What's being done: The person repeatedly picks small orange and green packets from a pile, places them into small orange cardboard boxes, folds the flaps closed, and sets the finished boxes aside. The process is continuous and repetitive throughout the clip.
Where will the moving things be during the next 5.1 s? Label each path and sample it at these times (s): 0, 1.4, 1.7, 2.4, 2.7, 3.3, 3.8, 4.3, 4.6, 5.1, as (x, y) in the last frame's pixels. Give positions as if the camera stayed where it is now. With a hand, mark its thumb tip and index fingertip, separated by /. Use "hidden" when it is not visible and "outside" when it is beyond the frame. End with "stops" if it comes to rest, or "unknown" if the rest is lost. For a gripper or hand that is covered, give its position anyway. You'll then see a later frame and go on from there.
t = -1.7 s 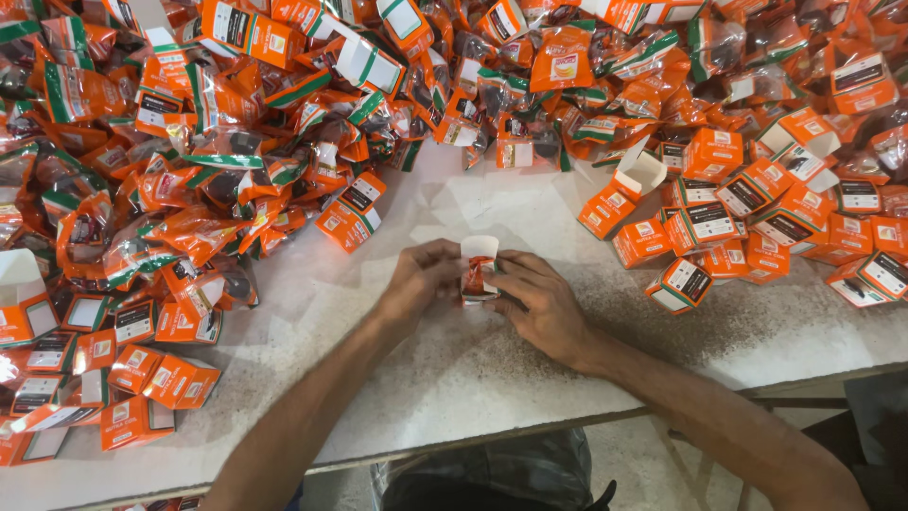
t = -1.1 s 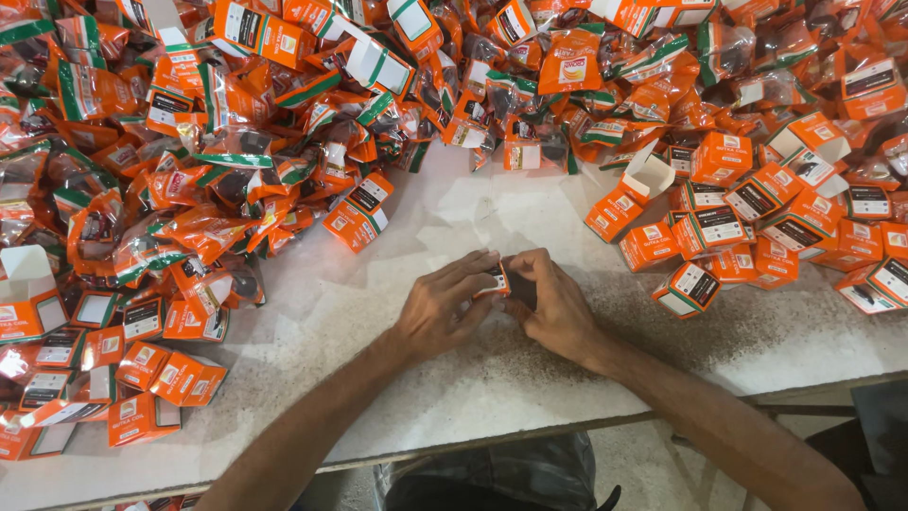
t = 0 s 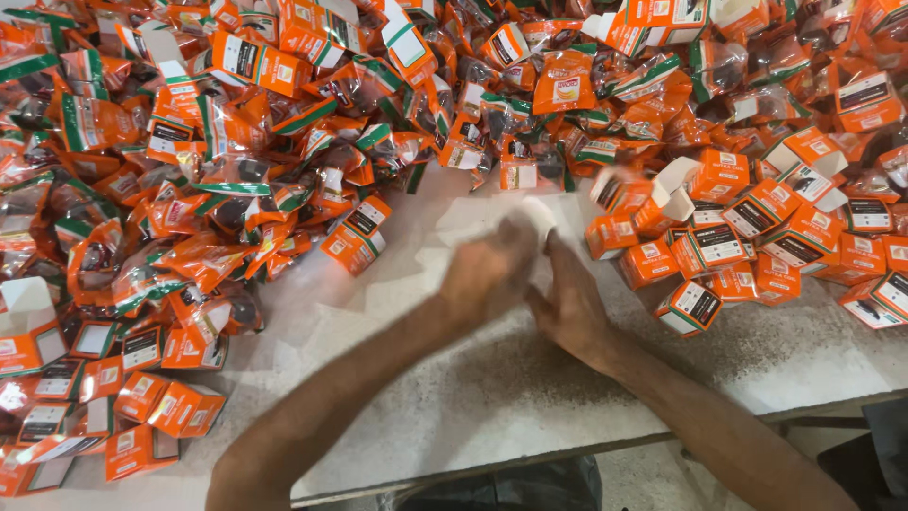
small orange cardboard box: (619, 190) (554, 200) stops
small orange cardboard box: (532, 227) (481, 270) (479, 265) (483, 285) (483, 284) (477, 282) (607, 198) stops
small orange cardboard box: (357, 234) (357, 234) (357, 234) (357, 234) (357, 234) (357, 234) (528, 248) (503, 281) (484, 294) (478, 287)
orange and green plastic packet: (465, 149) (483, 274) (477, 272) hidden hidden hidden hidden hidden hidden hidden
orange and green plastic packet: (531, 165) (531, 165) (531, 165) (531, 165) (531, 165) (531, 165) (531, 165) (520, 172) (431, 262) (473, 292)
left hand: (526, 254)/(523, 241) (476, 267)/(454, 237) (476, 256)/(475, 257) (472, 303)/(482, 272) (479, 301)/(482, 282) (462, 306)/(459, 278) (498, 258)/(493, 239) (520, 199)/(530, 160) (439, 289)/(434, 267) (471, 291)/(472, 270)
right hand: (525, 289)/(542, 229) (500, 306)/(494, 257) (493, 300)/(489, 256) (499, 307)/(504, 269) (497, 305)/(496, 259) (498, 297)/(496, 253) (512, 283)/(523, 228) (502, 315)/(514, 272) (483, 327)/(494, 279) (480, 324)/(489, 270)

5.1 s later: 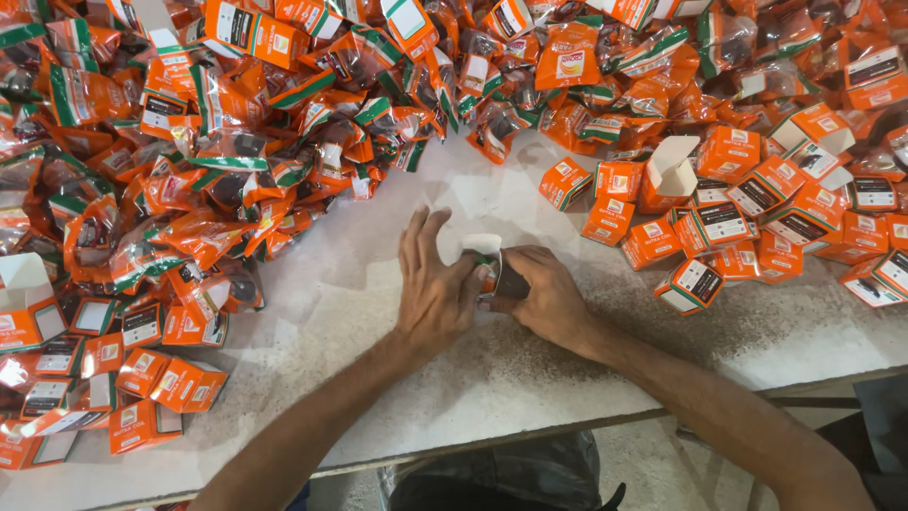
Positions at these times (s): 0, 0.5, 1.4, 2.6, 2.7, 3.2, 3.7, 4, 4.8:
small orange cardboard box: (487, 270) (484, 274) (502, 273) (673, 137) stops
small orange cardboard box: (409, 26) (409, 26) (409, 26) (547, 229) (540, 227) (497, 265) (509, 274) (486, 265) (491, 278)
orange and green plastic packet: (495, 132) (495, 132) (495, 132) (495, 132) (495, 132) (459, 175) (496, 268) (486, 269) hidden
left hand: (479, 274)/(480, 253) (479, 261)/(473, 258) (492, 298)/(494, 276) (518, 228)/(555, 186) (528, 170)/(546, 152) (479, 176)/(459, 155) (493, 289)/(487, 262) (476, 263)/(455, 226) (482, 282)/(491, 254)
right hand: (487, 308)/(496, 254) (489, 305)/(488, 258) (495, 298)/(514, 256) (512, 271)/(532, 219) (520, 255)/(538, 214) (499, 298)/(510, 250) (491, 301)/(499, 257) (493, 306)/(494, 257) (497, 301)/(506, 268)

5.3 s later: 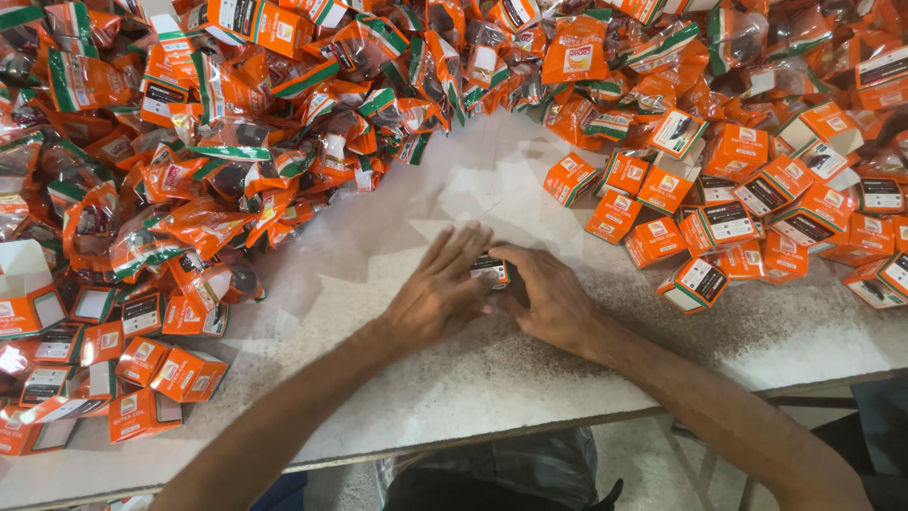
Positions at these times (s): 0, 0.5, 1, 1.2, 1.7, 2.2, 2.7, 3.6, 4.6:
small orange cardboard box: (491, 270) (642, 144) stops
small orange cardboard box: (325, 10) (428, 149) (502, 250) (494, 259) (495, 267) (490, 277) (472, 264) (484, 275) (569, 178)
orange and green plastic packet: (417, 115) (417, 115) (418, 111) (419, 110) (464, 291) (489, 269) (472, 265) hidden hidden
right hand: (502, 298)/(497, 253) (529, 243)/(555, 187) (500, 279)/(507, 239) (503, 288)/(512, 239) (500, 304)/(489, 259) (497, 302)/(494, 253) (503, 301)/(486, 252) (497, 299)/(508, 253) (533, 215)/(560, 169)

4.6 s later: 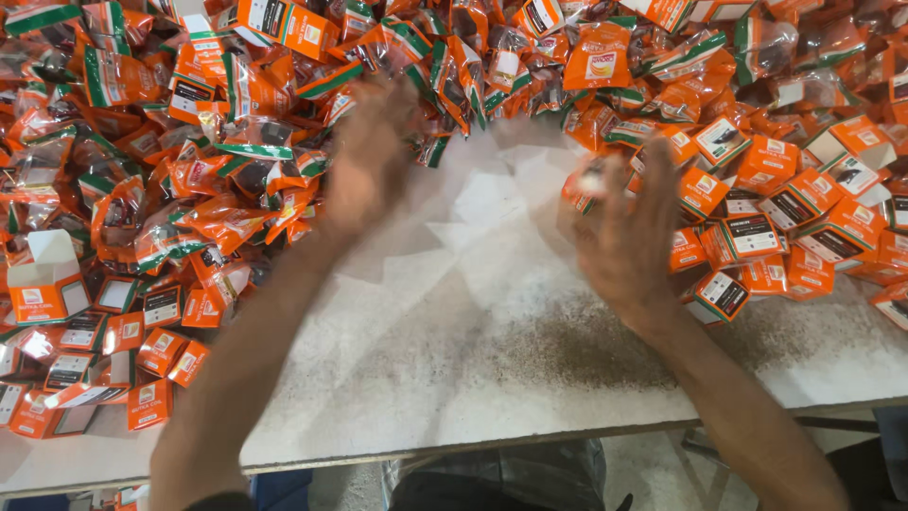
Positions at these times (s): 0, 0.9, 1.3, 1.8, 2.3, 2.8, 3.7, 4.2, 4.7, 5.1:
small orange cardboard box: hidden (504, 250) (506, 267) (501, 263) (491, 267) (493, 266) (493, 271) (493, 269) (497, 271) (504, 276)
orange and green plastic packet: hidden (363, 133) (487, 274) (508, 272) (492, 270) (496, 272) hidden hidden hidden hidden
left hand: (409, 153)/(413, 96) (372, 147)/(359, 117) (476, 296)/(476, 280) (498, 285)/(507, 262) (486, 260)/(476, 262) (486, 260)/(490, 250) (487, 290)/(484, 276) (486, 279)/(482, 266) (492, 287)/(498, 265) (491, 293)/(497, 264)
right hand: (550, 221)/(580, 175) (509, 285)/(520, 233) (515, 297)/(508, 248) (518, 299)/(505, 255) (509, 300)/(507, 249) (512, 299)/(500, 265) (496, 308)/(500, 245) (488, 310)/(494, 248) (500, 304)/(501, 244) (499, 300)/(517, 224)

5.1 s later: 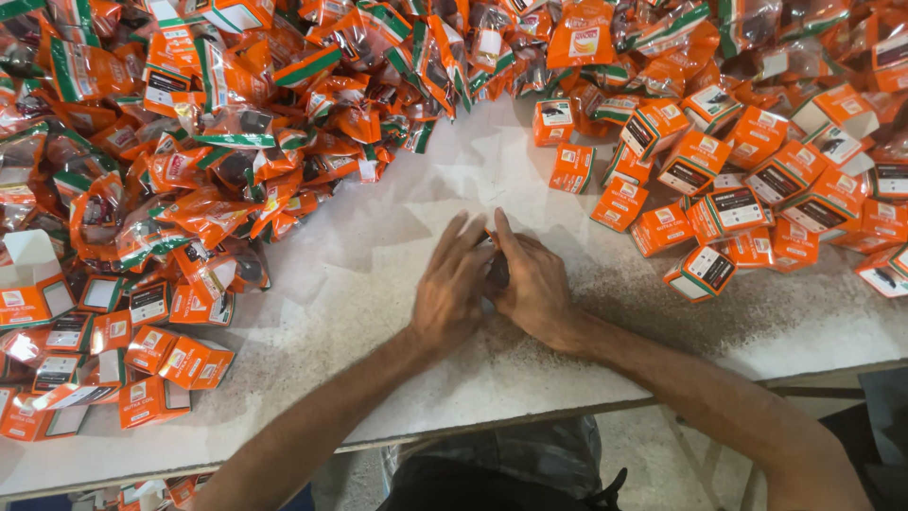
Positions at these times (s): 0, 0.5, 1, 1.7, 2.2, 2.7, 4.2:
small orange cardboard box: (492, 260) (537, 196) (581, 128) stops
small orange cardboard box: hidden hidden hidden (491, 241) (490, 243) (483, 262) (485, 262)
left hand: (480, 277)/(485, 247) (442, 185)/(442, 150) (365, 49)/(352, 11) (394, 212)/(403, 176) (399, 151)/(349, 110) outside (404, 230)/(416, 206)
right hand: (489, 284)/(504, 207) (531, 210)/(561, 153) (502, 241)/(511, 190) (483, 277)/(499, 213) (483, 277)/(499, 214) (485, 295)/(493, 232) (486, 293)/(499, 224)

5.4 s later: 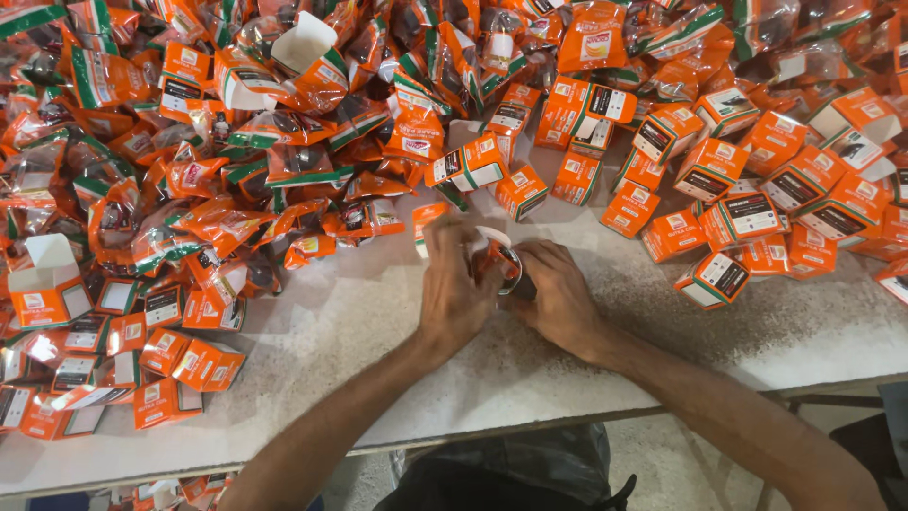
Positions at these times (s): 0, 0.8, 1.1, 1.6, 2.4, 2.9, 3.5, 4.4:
small orange cardboard box: (499, 264) (493, 266) (500, 271) (498, 273) (682, 181) stops
small orange cardboard box: (430, 227) (430, 227) (430, 227) (430, 227) (450, 268) (492, 272) (514, 280) (481, 271)
orange and green plastic packet: (369, 219) (369, 219) (369, 219) (369, 219) (369, 219) (359, 222) (493, 276) (478, 268)
left hand: (498, 266)/(477, 239) (493, 262)/(491, 253) (490, 287)/(499, 258) (477, 299)/(488, 283) (456, 282)/(441, 245) (402, 226)/(393, 213) (488, 300)/(494, 272) (472, 280)/(467, 265)
right hand: (505, 304)/(507, 256) (504, 297)/(503, 259) (507, 298)/(519, 260) (507, 301)/(517, 257) (499, 303)/(515, 215) (487, 300)/(496, 250) (501, 300)/(505, 264) (501, 305)/(487, 258)

